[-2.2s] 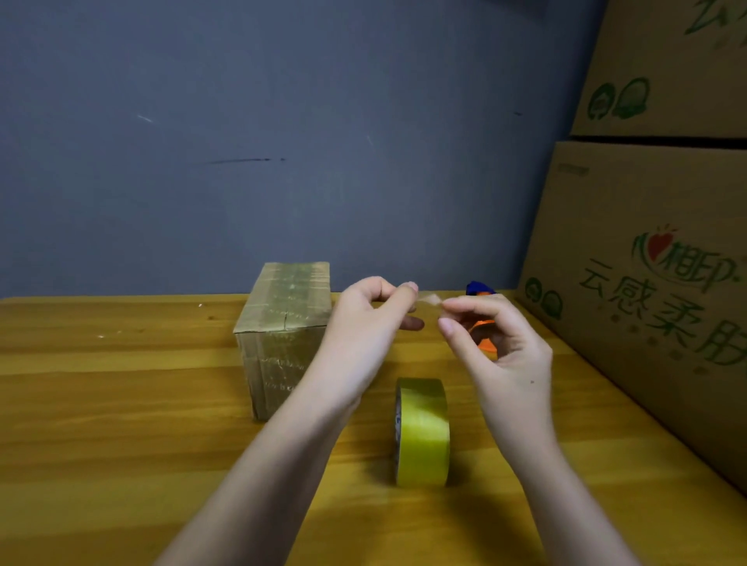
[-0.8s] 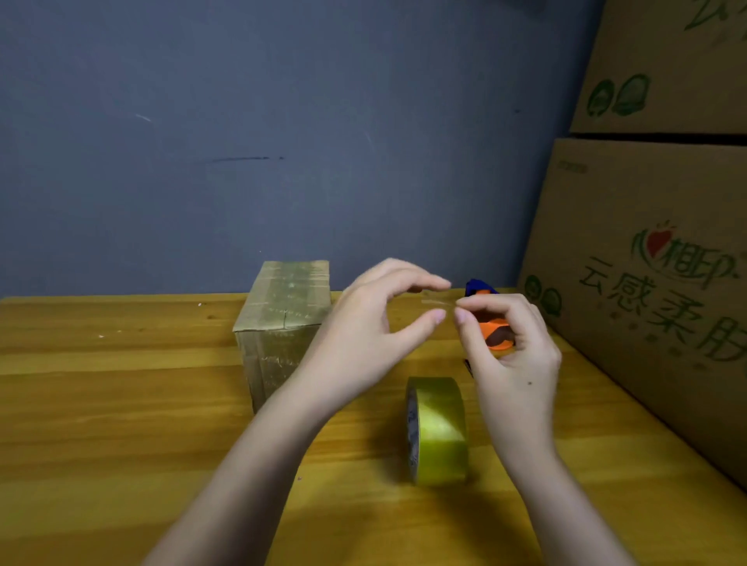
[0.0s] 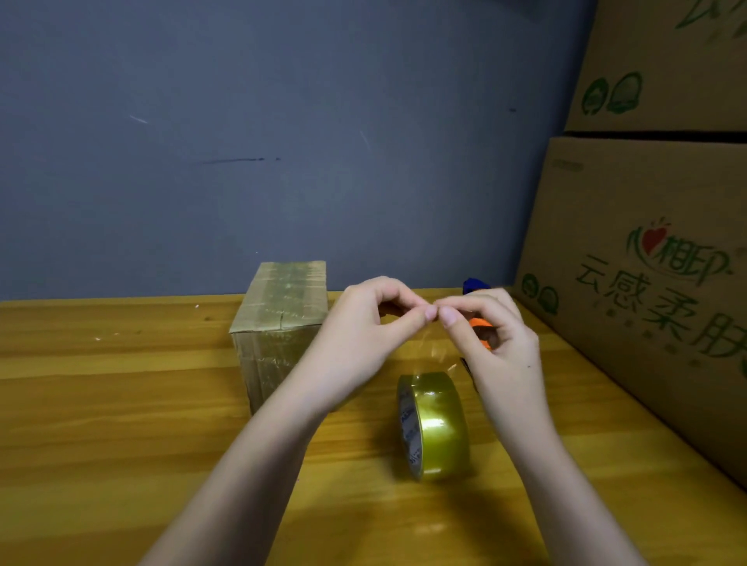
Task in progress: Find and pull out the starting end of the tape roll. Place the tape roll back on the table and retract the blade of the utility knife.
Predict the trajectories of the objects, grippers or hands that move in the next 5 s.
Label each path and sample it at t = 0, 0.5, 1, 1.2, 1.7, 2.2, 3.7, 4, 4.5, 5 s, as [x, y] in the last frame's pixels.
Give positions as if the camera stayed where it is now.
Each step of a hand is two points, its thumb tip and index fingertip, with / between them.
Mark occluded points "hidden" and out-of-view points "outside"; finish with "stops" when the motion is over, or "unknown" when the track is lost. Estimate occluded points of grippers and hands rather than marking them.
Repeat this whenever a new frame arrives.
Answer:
yellowish clear tape roll: [433, 426] [439, 434] [433, 429] [434, 431] [392, 404] [397, 403] [382, 422] [382, 425] [413, 395] [420, 329]
left hand: [436, 305]/[436, 313] [420, 295]/[416, 316] [443, 399]/[439, 423] [451, 386]/[450, 392] [406, 378]/[405, 399] [408, 410]/[421, 409] [428, 478]/[400, 436] [427, 484]/[399, 448] [452, 435]/[430, 399] [432, 348]/[431, 320]
right hand: [439, 307]/[433, 301] [454, 305]/[435, 309] [435, 307]/[427, 302] [433, 307]/[427, 304] [433, 308]/[434, 312] [419, 347]/[415, 351] [400, 372]/[376, 345] [419, 363]/[377, 369] [439, 314]/[412, 329] [445, 320]/[447, 314]

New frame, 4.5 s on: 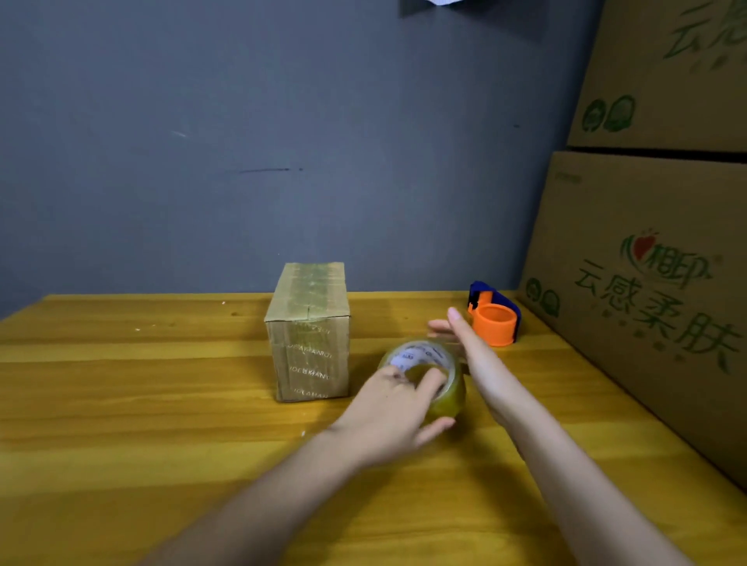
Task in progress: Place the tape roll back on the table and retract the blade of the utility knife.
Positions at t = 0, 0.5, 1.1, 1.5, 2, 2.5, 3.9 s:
yellowish clear tape roll: [423, 378] [429, 325] [437, 324] [435, 330] stops
black and silver utility knife: [507, 409] [507, 409] [507, 409] [509, 411] [435, 351] [415, 354] [396, 373]
left hand: [456, 413]/[438, 384] [440, 343]/[439, 318] [449, 354]/[457, 316] [492, 433]/[472, 393] [446, 402]/[437, 357] [415, 395]/[421, 408] [394, 388]/[421, 404]
right hand: [447, 309]/[422, 323] [452, 318]/[453, 313] [474, 337]/[477, 325] [481, 391]/[507, 388] [426, 340]/[426, 337] [416, 335]/[402, 351] [379, 392]/[381, 350]

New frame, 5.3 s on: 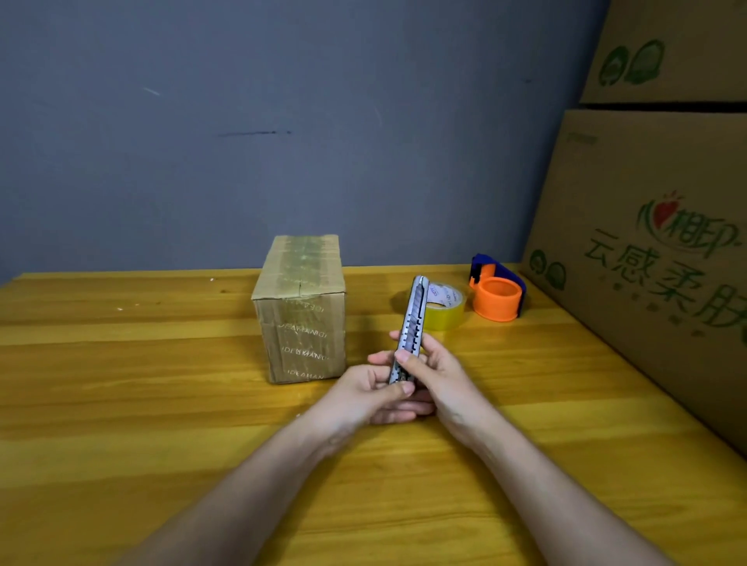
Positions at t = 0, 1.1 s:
left hand: [414, 386]/[429, 379] [397, 351]/[396, 347]
right hand: [394, 351]/[387, 333] [387, 333]/[395, 334]

